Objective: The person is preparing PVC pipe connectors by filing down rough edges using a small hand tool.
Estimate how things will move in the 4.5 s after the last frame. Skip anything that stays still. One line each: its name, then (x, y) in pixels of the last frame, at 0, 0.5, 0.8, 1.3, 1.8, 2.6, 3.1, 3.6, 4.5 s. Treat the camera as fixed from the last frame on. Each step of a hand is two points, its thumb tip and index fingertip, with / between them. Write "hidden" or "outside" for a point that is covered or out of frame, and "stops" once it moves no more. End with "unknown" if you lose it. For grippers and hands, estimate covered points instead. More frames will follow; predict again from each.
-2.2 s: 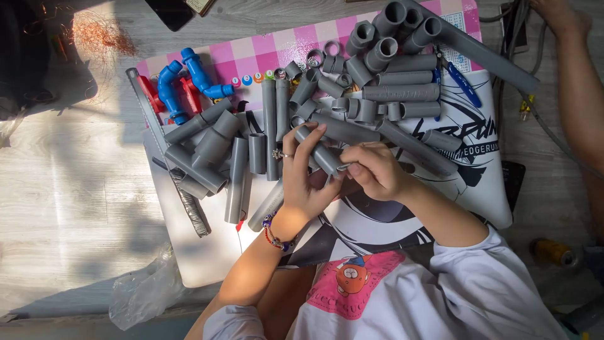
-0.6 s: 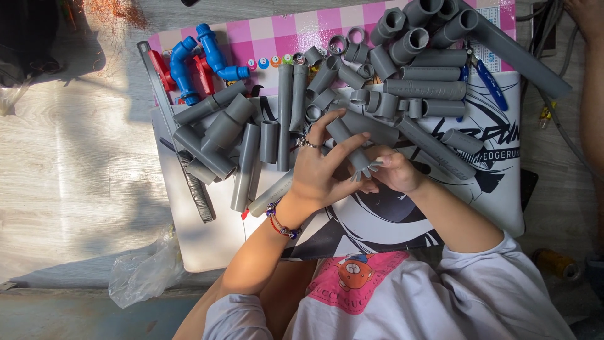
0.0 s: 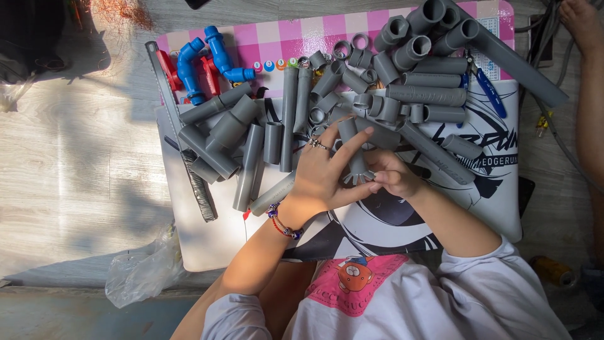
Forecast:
gray PVC pipe with slit, flared end: (353, 149) (363, 131) (368, 138) (367, 133) (363, 129) (367, 133) (378, 136) stops
left hand: (380, 189)/(370, 129) (366, 168)/(377, 135) (367, 171)/(383, 143) (351, 160)/(375, 138) (357, 165)/(372, 135) (366, 161)/(360, 128) (375, 169)/(362, 128) (371, 164)/(377, 148) (361, 161)/(356, 127)
right hand: (374, 177)/(370, 179) (367, 164)/(364, 169) (369, 171)/(364, 176) (365, 170)/(361, 184) (366, 162)/(363, 187) (367, 161)/(365, 190) (369, 174)/(369, 187) (368, 172)/(360, 176) (359, 164)/(359, 181)

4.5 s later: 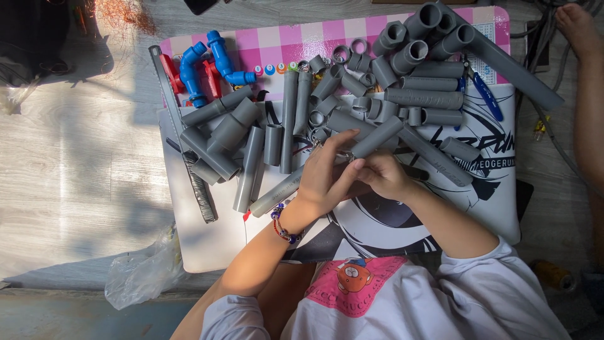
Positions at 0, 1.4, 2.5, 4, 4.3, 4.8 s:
gray PVC pipe with slit, flared end: (376, 138) (377, 134) (363, 138) (343, 135) (350, 135) (357, 143)
left hand: (360, 162)/(355, 129) (375, 168)/(363, 134) (344, 149)/(341, 106) (326, 137)/(323, 107) (329, 141)/(331, 109) (343, 153)/(342, 122)
right hand: (358, 165)/(358, 183) (365, 152)/(374, 177) (372, 141)/(372, 127) (346, 150)/(361, 132) (355, 148)/(374, 129) (365, 148)/(370, 127)

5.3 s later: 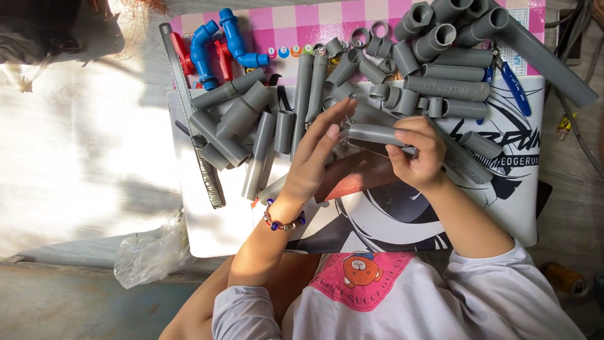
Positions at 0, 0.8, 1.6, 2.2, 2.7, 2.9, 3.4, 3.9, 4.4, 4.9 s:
gray PVC pipe with slit, flared end: (377, 135) (357, 143) (369, 155) (384, 132) (390, 128) (390, 135) (390, 137) (393, 143) (390, 144) (382, 142)
left hand: (338, 126)/(351, 99) (327, 119)/(349, 100) (358, 143)/(359, 112) (370, 151)/(368, 115) (369, 147)/(360, 113) (366, 147)/(358, 116) (366, 148)/(356, 130) (368, 149)/(360, 138) (326, 127)/(350, 104) (322, 125)/(357, 105)
right hand: (388, 143)/(393, 129) (367, 149)/(367, 158) (376, 157)/(379, 144) (414, 123)/(413, 118) (425, 119)/(423, 113) (405, 131)/(408, 124) (399, 135)/(399, 129) (400, 143)/(402, 132) (380, 148)/(395, 139) (380, 143)/(370, 151)

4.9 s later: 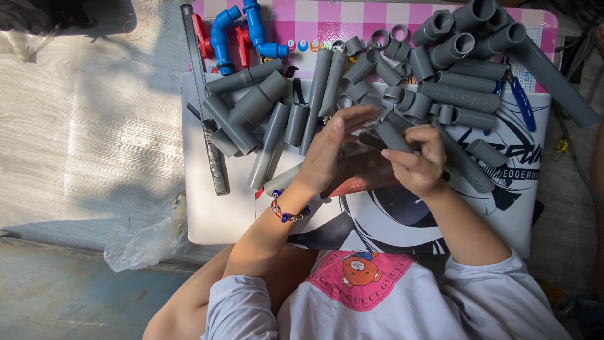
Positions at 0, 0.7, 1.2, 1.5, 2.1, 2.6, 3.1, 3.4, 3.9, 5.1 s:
gray PVC pipe with slit, flared end: (394, 140) (393, 152) (406, 141) (406, 141) (393, 123) (391, 137) (391, 141) (403, 137) (397, 139) (386, 134)
left hand: (339, 117)/(373, 101) (349, 123)/(380, 123) (352, 130)/(382, 130) (357, 131)/(381, 138) (370, 156)/(384, 144) (380, 152)/(395, 141) (380, 153)/(396, 144) (381, 154)/(395, 143) (383, 157)/(382, 155) (370, 135)/(368, 123)
right hand: (391, 141)/(381, 149) (385, 156)/(393, 146) (405, 146)/(409, 136) (408, 143)/(409, 131) (422, 144)/(437, 102) (416, 148)/(426, 110) (411, 143)/(406, 129) (429, 136)/(422, 123) (420, 138)/(413, 127) (388, 150)/(393, 127)

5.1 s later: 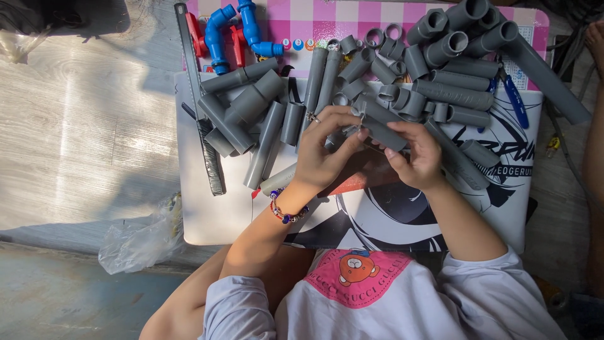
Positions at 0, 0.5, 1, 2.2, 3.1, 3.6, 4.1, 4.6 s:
gray PVC pipe with slit, flared end: (382, 133) (378, 142) (391, 144) (359, 133) (377, 146) (375, 144) (353, 135) (376, 143)
black nail file: hidden hidden hidden (447, 148) (391, 155) (395, 151) (412, 150) (421, 152)
left hand: (367, 134)/(365, 122) (378, 151)/(375, 117) (379, 151)/(400, 137) (360, 142)/(363, 117) (371, 140)/(378, 123) (366, 148)/(372, 127) (355, 142)/(347, 105) (382, 165)/(385, 135)
right hand: (384, 149)/(389, 126) (384, 154)/(391, 130) (392, 158)/(397, 136) (469, 142)/(479, 137) (387, 153)/(386, 140) (391, 150)/(393, 142) (407, 151)/(403, 138) (415, 150)/(411, 146)

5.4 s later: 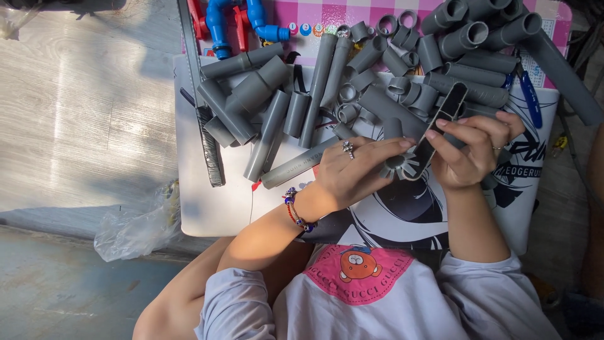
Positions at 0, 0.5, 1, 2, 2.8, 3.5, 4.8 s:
gray PVC pipe with slit, flared end: (398, 151) (424, 224) (190, 135) (160, 166) (431, 86) (447, 113) (448, 106)
black nail file: (436, 130) (513, 144) (556, 204) (519, 182) (574, 97) (498, 105) (474, 93)
pink checkered lap table with printed mat: (364, 119) (364, 119) (366, 124) (349, 132) (358, 137) stops
left hand: (396, 173)/(401, 146) (430, 236)/(443, 215) (212, 132)/(192, 117) (174, 179)/(150, 184) (428, 129)/(433, 109) (421, 122)/(480, 106) (424, 118)/(490, 79)
right hand: (427, 123)/(423, 130) (519, 151)/(518, 132) (584, 177)/(566, 177) (538, 170)/(524, 169) (568, 104)/(578, 91) (490, 105)/(497, 97) (470, 83)/(476, 82)

